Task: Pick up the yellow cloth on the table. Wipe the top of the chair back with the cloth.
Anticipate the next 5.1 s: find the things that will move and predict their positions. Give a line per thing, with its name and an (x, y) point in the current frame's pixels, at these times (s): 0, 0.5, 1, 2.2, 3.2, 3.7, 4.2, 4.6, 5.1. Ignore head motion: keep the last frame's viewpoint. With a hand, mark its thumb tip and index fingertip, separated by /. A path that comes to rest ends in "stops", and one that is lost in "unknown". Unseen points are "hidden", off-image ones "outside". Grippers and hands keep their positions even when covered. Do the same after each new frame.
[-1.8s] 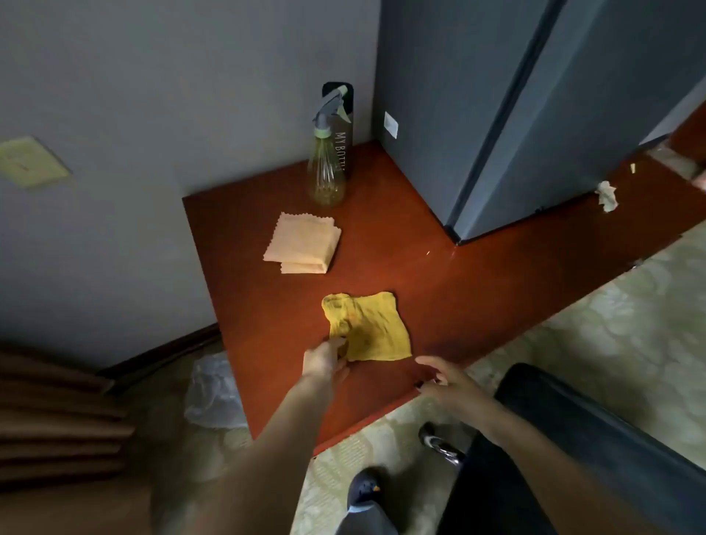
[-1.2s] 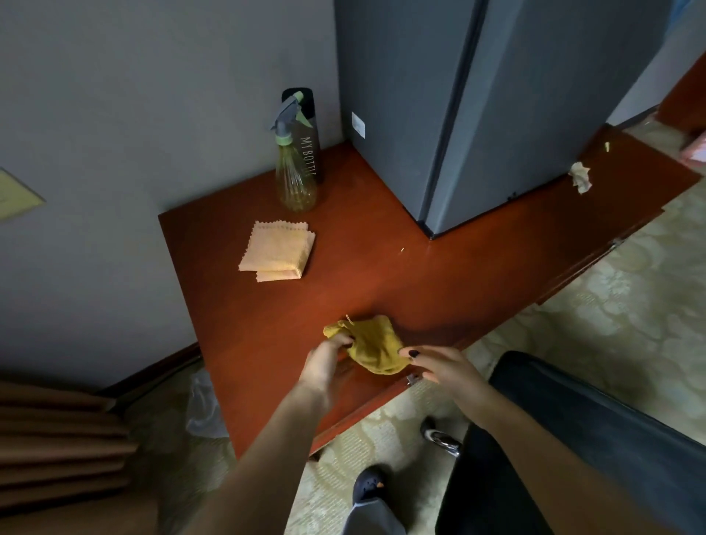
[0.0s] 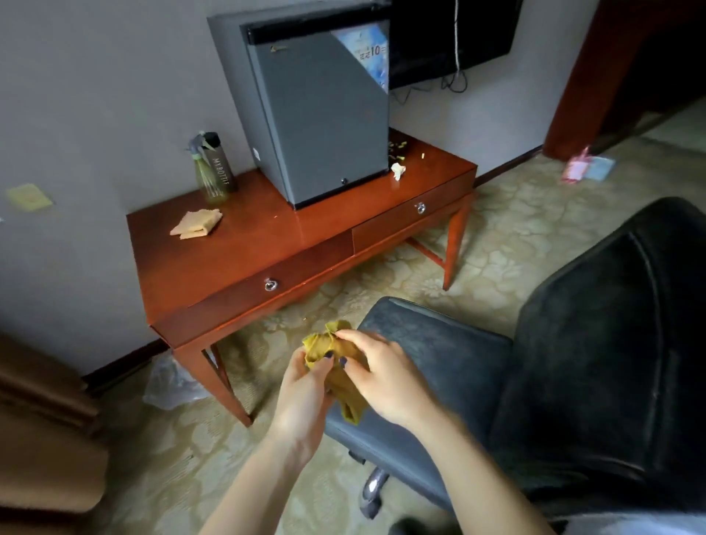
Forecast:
yellow cloth: (334, 364) (483, 448) (608, 331) (574, 150) (694, 206) (615, 170) (591, 159) (650, 191) outside
black leather swivel chair: (524, 381) (589, 445) (638, 391) (622, 254) (654, 328) (653, 284) (656, 293) (665, 328) (669, 356)
left hand: (329, 358)/(338, 346) (473, 428)/(486, 415) (597, 314)/(611, 301) (589, 164)/(589, 151) (705, 236)/outside (627, 180)/(633, 164) (602, 178)/(600, 161) (663, 217)/(678, 191) outside
right hand: (345, 353)/(333, 323) (593, 450)/(557, 428) outside/(683, 354) (648, 200)/(645, 159) outside/(685, 227) (678, 210)/(681, 215) (673, 209)/(699, 216) outside outside

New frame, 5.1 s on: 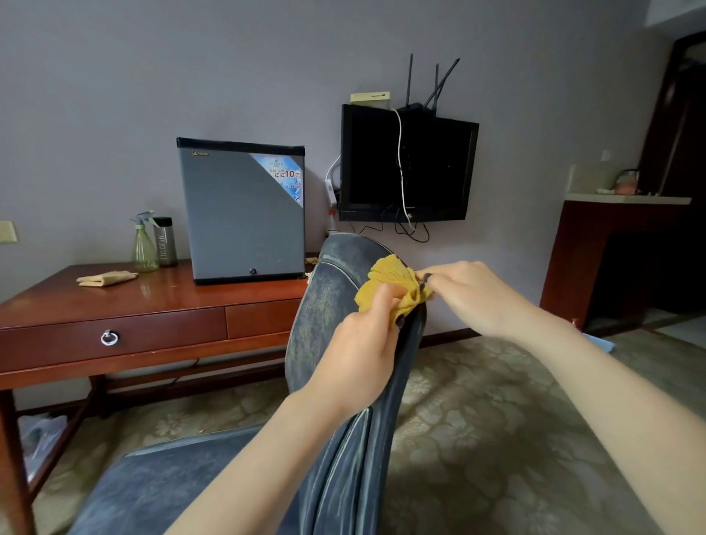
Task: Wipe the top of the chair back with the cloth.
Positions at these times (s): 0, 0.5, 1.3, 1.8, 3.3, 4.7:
yellow cloth: (394, 286) (393, 298) (368, 244) (370, 262) (360, 262) (369, 287)
black leather swivel chair: (320, 452) (327, 451) (344, 383) (326, 402) (335, 385) (329, 402)
left hand: (387, 321)/(406, 296) (386, 342)/(409, 322) (360, 251)/(362, 248) (361, 277)/(369, 272) (359, 277)/(363, 260) (368, 327)/(385, 289)
right hand: (418, 266)/(438, 299) (408, 269)/(405, 281) (401, 270)/(406, 281) (406, 270)/(412, 288) (394, 262)/(396, 261) (390, 261)/(379, 254)

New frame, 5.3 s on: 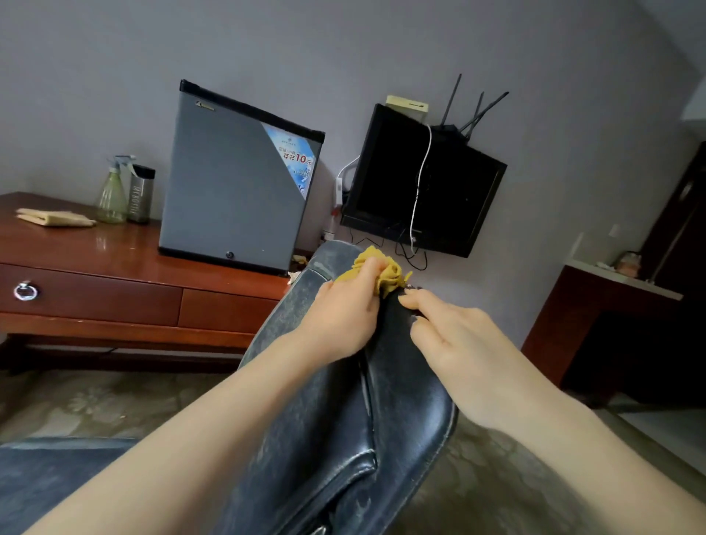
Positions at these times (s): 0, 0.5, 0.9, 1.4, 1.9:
yellow cloth: (376, 271) (375, 263) (373, 294) (382, 377) (377, 312)
black leather swivel chair: (287, 458) (299, 453) (298, 472) (269, 522) (279, 492)
left hand: (370, 289)/(387, 268) (376, 278)/(393, 262) (379, 317)/(408, 301) (393, 398)/(437, 348) (372, 335)/(398, 301)
right hand: (413, 302)/(390, 278) (418, 307)/(394, 285) (417, 313)/(400, 312) (427, 326)/(396, 298) (397, 309)/(396, 307)

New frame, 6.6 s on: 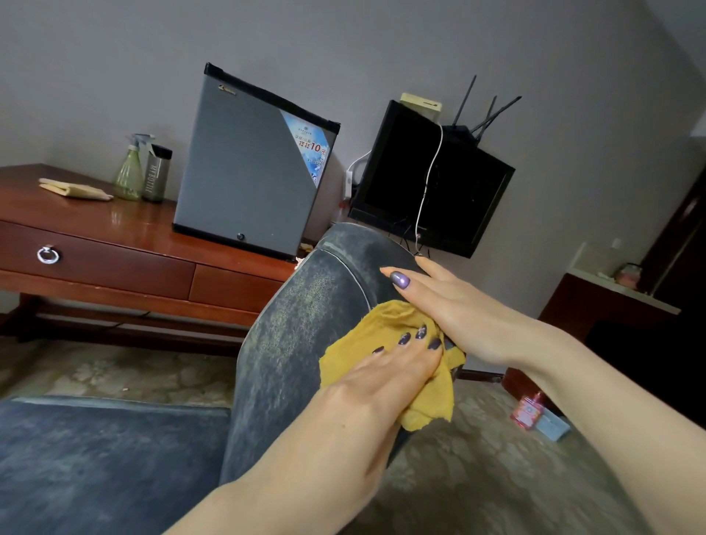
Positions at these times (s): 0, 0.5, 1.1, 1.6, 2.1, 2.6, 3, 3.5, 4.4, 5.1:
yellow cloth: hidden hidden (302, 309) (349, 287) (360, 320) (360, 364) (354, 322) (344, 281) (354, 314) (317, 270)
black leather swivel chair: (276, 436) (265, 456) (285, 433) (298, 409) (282, 428) (269, 445) (267, 438) (289, 397) (268, 436) (286, 423)
right hand: (379, 272)/(358, 278) (396, 291)/(393, 254) (394, 319)/(389, 294) (404, 311)/(374, 302) (406, 316)/(379, 312) (396, 317)/(372, 301) (392, 314)/(368, 290) (387, 318)/(363, 285) (391, 310)/(367, 302) (393, 307)/(373, 305)

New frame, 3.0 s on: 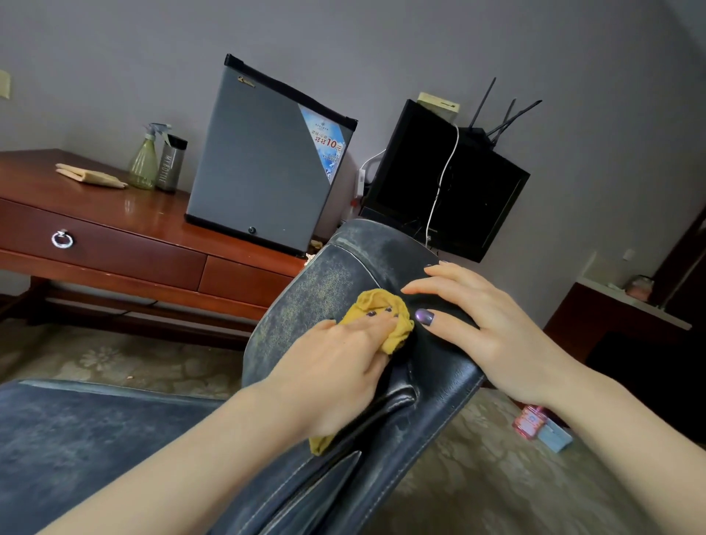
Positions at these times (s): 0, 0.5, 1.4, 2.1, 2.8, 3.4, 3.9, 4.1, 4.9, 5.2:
yellow cloth: (377, 320) (364, 278) (376, 312) (339, 265) (377, 279) (378, 313) (369, 270) (358, 264) (378, 322) (382, 360)
black leather swivel chair: (287, 436) (312, 394) (286, 433) (305, 421) (315, 413) (294, 437) (322, 401) (324, 393) (297, 454) (293, 470)
left hand: (388, 333)/(402, 328) (367, 286)/(372, 293) (378, 337)/(387, 336) (323, 227)/(349, 234) (383, 296)/(417, 279) (397, 341)/(427, 316) (377, 283)/(386, 281) (369, 271)/(382, 276) (376, 358)/(410, 318) (378, 405)/(426, 352)
right hand: (421, 314)/(393, 288) (419, 318)/(388, 282) (416, 309)/(391, 300) (418, 307)/(398, 304) (419, 305)/(396, 300) (421, 312)/(406, 308) (423, 308)/(396, 296) (425, 304)/(397, 300) (422, 301)/(411, 291) (426, 309)/(409, 298)

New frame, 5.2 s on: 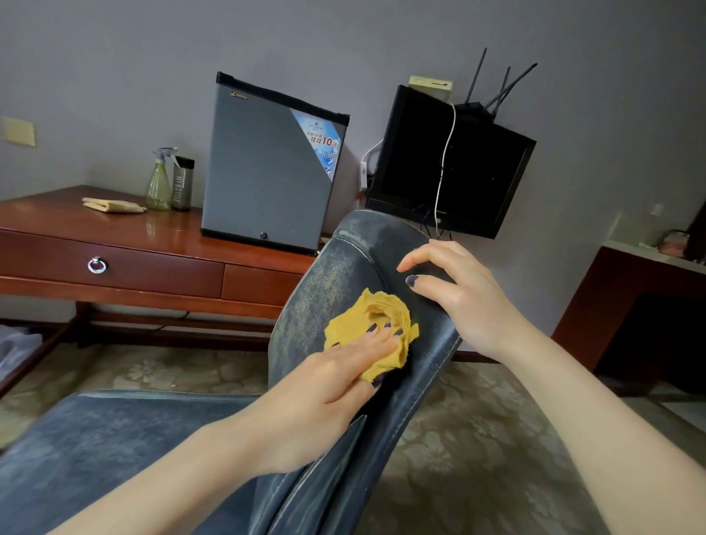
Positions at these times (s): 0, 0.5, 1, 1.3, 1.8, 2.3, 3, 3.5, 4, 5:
yellow cloth: (373, 331) (366, 281) (350, 262) (348, 278) (346, 330) (349, 316) (334, 280) (331, 333) (339, 320) (323, 321)
black leather swivel chair: (303, 430) (313, 403) (320, 382) (317, 395) (299, 416) (291, 409) (309, 388) (288, 409) (290, 411) (299, 406)
left hand: (373, 370)/(410, 320) (372, 298)/(392, 276) (362, 265)/(368, 276) (354, 290)/(365, 285) (347, 357)/(351, 368) (364, 340)/(383, 302) (346, 283)/(352, 290) (345, 347)/(351, 366) (357, 340)/(384, 323) (333, 327)/(346, 313)

